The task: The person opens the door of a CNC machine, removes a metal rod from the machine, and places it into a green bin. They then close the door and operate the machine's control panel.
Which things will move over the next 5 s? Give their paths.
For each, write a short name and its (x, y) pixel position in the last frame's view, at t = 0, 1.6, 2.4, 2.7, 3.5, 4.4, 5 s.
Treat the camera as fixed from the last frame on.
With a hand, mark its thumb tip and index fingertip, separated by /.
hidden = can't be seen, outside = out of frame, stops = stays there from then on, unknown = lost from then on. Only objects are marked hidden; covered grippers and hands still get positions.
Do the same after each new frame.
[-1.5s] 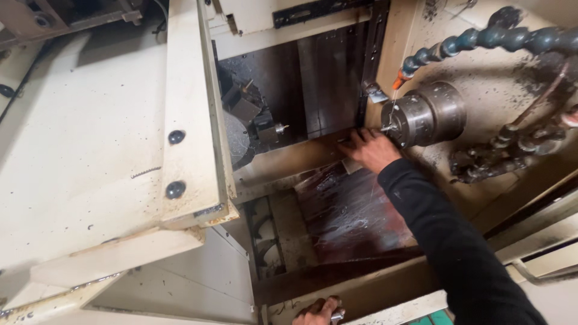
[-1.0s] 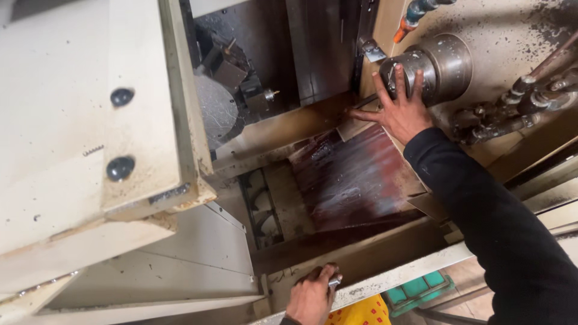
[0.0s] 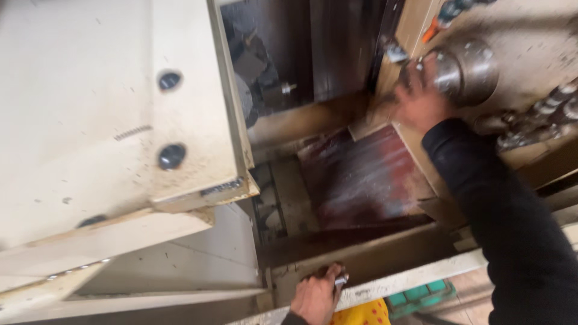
dark metal rod: (387, 99) (375, 91) (375, 91) (375, 91) (375, 91) hidden hidden
shiny machined steel rod: (340, 280) (339, 276) (337, 276) (336, 276) outside outside hidden
shiny machined steel rod: (338, 284) (338, 280) (336, 280) (335, 281) outside outside hidden
white sliding machine door with windows and latch: outside outside hidden hidden (481, 240) hidden hidden
right hand: (408, 113)/(376, 104) (370, 96)/(365, 97) (273, 72)/(271, 71) (313, 84)/(311, 80) outside outside outside

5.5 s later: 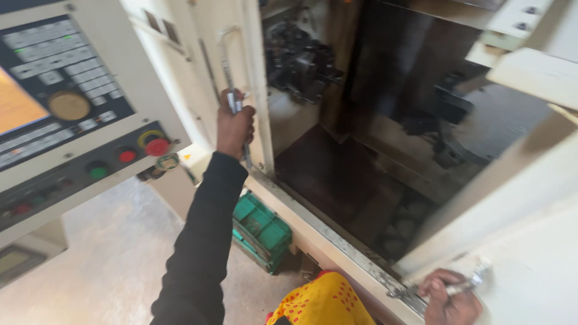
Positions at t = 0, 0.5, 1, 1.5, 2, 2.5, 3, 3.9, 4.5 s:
shiny machined steel rod: (237, 104) (306, 151) (374, 213) (370, 235) outside outside outside outside outside
shiny machined steel rod: (231, 102) (301, 144) (372, 205) (368, 224) outside outside outside outside outside
white sliding machine door with warning label: (230, 77) (279, 87) (329, 105) (338, 111) (394, 182) hidden hidden hidden hidden
white sliding machine door with windows and latch: (515, 257) outside outside outside stops
left hand: (252, 111)/(242, 98) (318, 154)/(317, 132) (384, 219)/(406, 194) (399, 244)/(407, 210) outside outside outside outside outside
right hand: (438, 277)/(432, 279) (433, 273)/(436, 271) (412, 261)/(421, 258) (388, 296)/(401, 282) outside outside outside outside outside

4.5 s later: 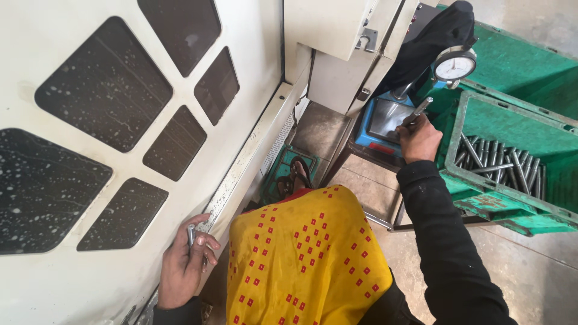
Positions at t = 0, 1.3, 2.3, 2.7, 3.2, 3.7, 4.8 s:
shiny machined steel rod: (413, 116) (421, 104) (420, 103) (410, 135) (409, 124) (412, 121) (416, 110)
right hand: (400, 128)/(408, 123) (403, 119)/(413, 115) (401, 118)/(410, 115) (410, 140)/(416, 135) (409, 120)/(421, 117) (399, 130)/(404, 128) (401, 123)/(411, 120)

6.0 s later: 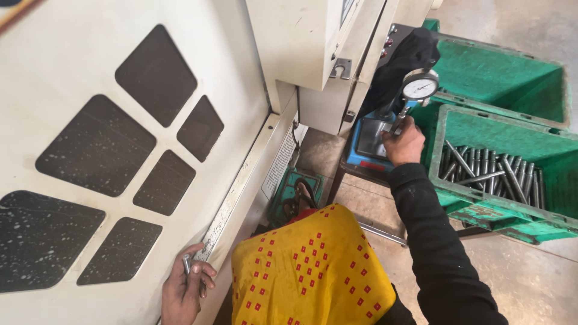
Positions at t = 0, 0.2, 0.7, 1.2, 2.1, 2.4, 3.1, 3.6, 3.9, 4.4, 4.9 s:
shiny machined steel rod: (398, 122) (399, 126) (305, 274) (226, 223) (214, 218) (214, 216) (215, 214) (216, 216) (216, 216) (260, 237) (375, 214)
shiny machined steel rod: (188, 265) (186, 265) (299, 275) (385, 168) (398, 137) (399, 137) (402, 122) (404, 115) (400, 120) (356, 207) (384, 214)
left hand: (195, 262)/(200, 247) (191, 263)/(195, 249) (276, 241)/(288, 234) (235, 205)/(243, 196) (224, 209)/(233, 204) (225, 208)/(233, 203) (226, 209)/(234, 203) (226, 210)/(235, 203) (226, 212)/(235, 205) (257, 204)/(267, 201) (372, 199)/(375, 193)
right hand: (384, 132)/(399, 124) (384, 135)/(390, 135) (308, 262)/(312, 257) (372, 185)/(369, 180) (383, 152)/(391, 147) (383, 151)/(391, 147) (388, 138)/(394, 134) (387, 135)/(395, 130) (385, 130)/(394, 130) (355, 225)/(347, 217) (385, 230)/(377, 229)

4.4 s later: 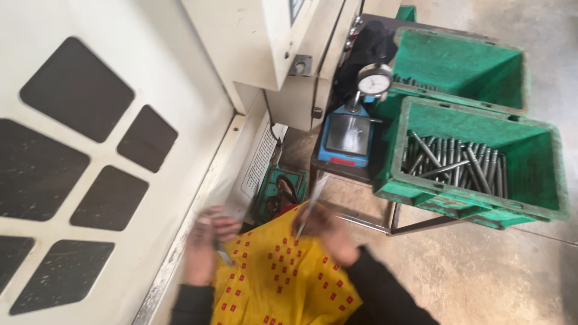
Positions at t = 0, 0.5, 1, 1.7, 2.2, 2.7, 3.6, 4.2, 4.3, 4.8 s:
shiny machined steel rod: (219, 248) (330, 208) (455, 150) (432, 125) (445, 139) outside (268, 279) (278, 267) (278, 267) (258, 304)
shiny machined steel rod: (311, 204) (339, 207) (465, 153) (441, 130) (455, 141) outside (279, 270) (286, 264) (285, 266) (275, 288)
U-shaped metal snap gauge: (301, 65) (301, 65) (301, 65) (292, 71) (251, 244) (256, 262) (268, 303) (277, 288) (273, 287) (263, 313)
left hand: (210, 216)/(224, 210) (322, 195)/(329, 187) (304, 122)/(305, 104) (297, 80)/(296, 62) (236, 236)/(250, 233) (250, 315)/(260, 287) (237, 291)/(248, 276) (256, 299)/(262, 287) (255, 297)/(259, 287) (237, 300)/(252, 297)
right hand: (311, 222)/(304, 215) (342, 223)/(336, 222) (440, 160)/(436, 156) (429, 140)/(427, 141) (427, 157)/(425, 150) (274, 306)/(255, 307) (277, 287)/(275, 289) (279, 287)/(276, 282) (278, 287)/(276, 282) (272, 309)/(267, 298)

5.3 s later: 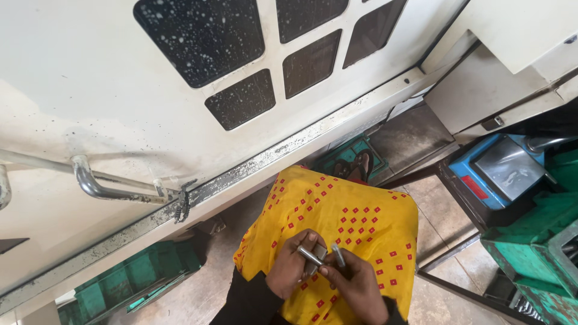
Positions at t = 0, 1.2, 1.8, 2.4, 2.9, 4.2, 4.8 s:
shiny machined steel rod: (312, 257) (331, 274) (317, 260) (331, 255) (314, 258) (316, 259) (370, 272)
shiny machined steel rod: (339, 257) (342, 272) (339, 255) (346, 254) (329, 255) (326, 252) (376, 264)
left hand: (313, 231)/(323, 250) (314, 232)/(323, 249) (313, 234)/(323, 253) (302, 230)/(315, 244) (308, 233)/(319, 248) (313, 237)/(322, 252) (324, 240)/(331, 254)
right hand: (324, 271)/(325, 265) (319, 281)/(333, 273) (326, 272)/(329, 263) (326, 269)/(338, 258) (323, 271)/(320, 258) (323, 266)/(327, 248) (346, 269)/(355, 250)

